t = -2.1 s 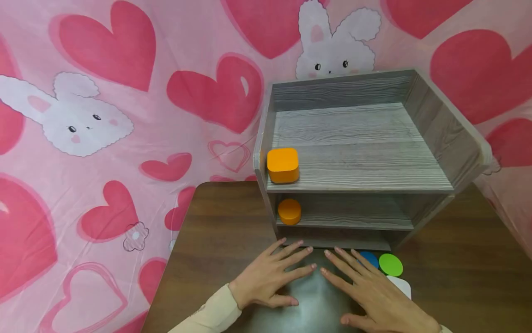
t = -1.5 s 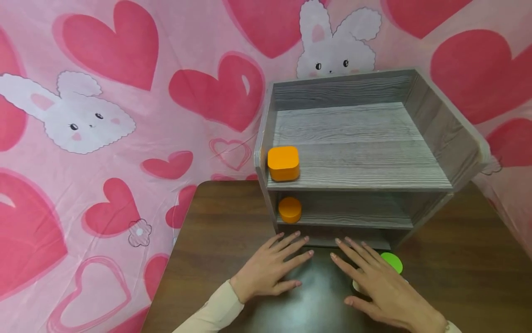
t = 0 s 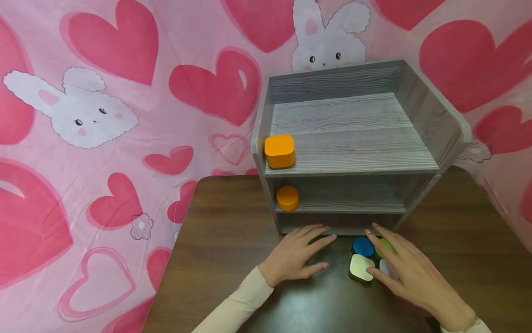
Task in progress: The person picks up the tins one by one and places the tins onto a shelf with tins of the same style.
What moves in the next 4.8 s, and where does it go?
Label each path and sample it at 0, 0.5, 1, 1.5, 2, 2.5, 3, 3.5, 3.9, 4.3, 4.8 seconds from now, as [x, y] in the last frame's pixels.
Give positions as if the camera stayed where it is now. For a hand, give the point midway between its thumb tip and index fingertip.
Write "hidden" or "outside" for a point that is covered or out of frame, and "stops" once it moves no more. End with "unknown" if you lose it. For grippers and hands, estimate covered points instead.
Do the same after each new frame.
left hand: [333, 253] [338, 254] [343, 255] [347, 256] [350, 256] [343, 250] [324, 238] [304, 233] [287, 230] [272, 215] [276, 210]
right hand: [368, 254] [375, 255] [383, 256] [389, 261] [388, 268] [389, 277] [391, 279] stops

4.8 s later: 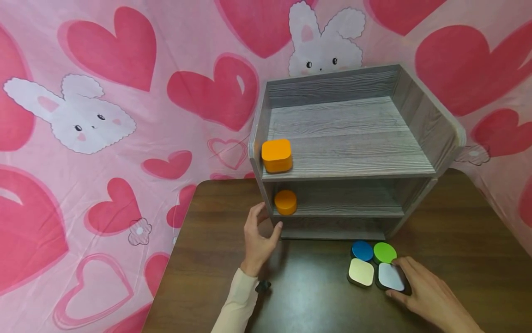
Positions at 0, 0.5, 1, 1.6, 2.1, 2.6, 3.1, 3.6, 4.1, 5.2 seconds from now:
silver square tin: [391, 277] [390, 277] [391, 278] [392, 278] [395, 276] [396, 269] [394, 258] [380, 246] [380, 226] [368, 184]
right hand: [392, 284] [393, 284] [394, 285] [394, 283] [397, 283] [399, 277] [391, 264] [380, 248] [379, 229] [359, 189]

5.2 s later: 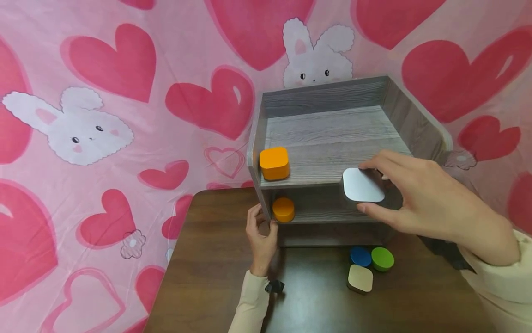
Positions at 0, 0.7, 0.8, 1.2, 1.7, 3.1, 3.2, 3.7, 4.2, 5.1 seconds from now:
silver square tin: [363, 188] [349, 168] [348, 165] [344, 157] [338, 160] stops
right hand: [355, 193] [351, 172] [349, 169] [345, 160] [340, 162] [361, 163] [368, 166] [393, 193] [396, 224] [376, 252]

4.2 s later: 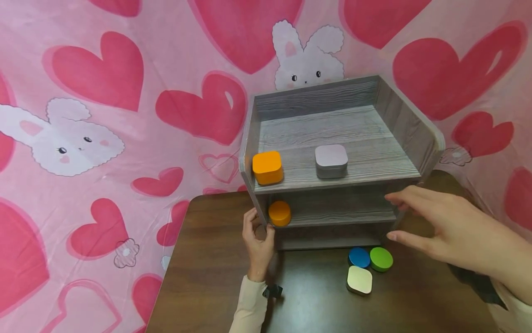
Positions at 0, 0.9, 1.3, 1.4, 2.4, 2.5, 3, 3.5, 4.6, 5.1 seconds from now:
gold square tin: [359, 281] [359, 281] [359, 281] [359, 281] [359, 281] [359, 281] [359, 282] [359, 283] [366, 274] [369, 266]
right hand: [392, 225] [374, 253] [366, 263] [365, 265] [360, 283] [360, 285] [359, 289] [360, 292] [365, 278] [367, 270]

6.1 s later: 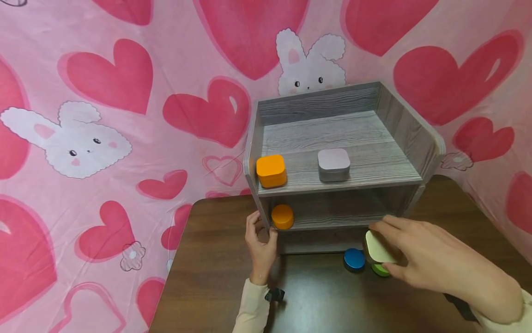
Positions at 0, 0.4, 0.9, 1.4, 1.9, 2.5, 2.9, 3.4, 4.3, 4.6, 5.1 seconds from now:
gold square tin: [382, 248] [384, 238] [384, 229] [387, 215] [384, 195] [381, 168] [381, 164] [383, 162] [390, 161] [395, 160] [395, 160]
right hand: [378, 253] [380, 245] [382, 237] [385, 222] [384, 201] [383, 176] [382, 169] [384, 163] [387, 161] [384, 158] [386, 199]

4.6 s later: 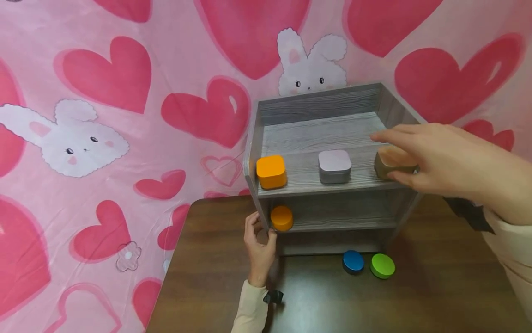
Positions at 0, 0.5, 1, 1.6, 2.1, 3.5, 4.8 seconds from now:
right hand: [386, 161] [388, 202] [375, 229] [362, 252] [353, 261] [354, 268] [347, 273]

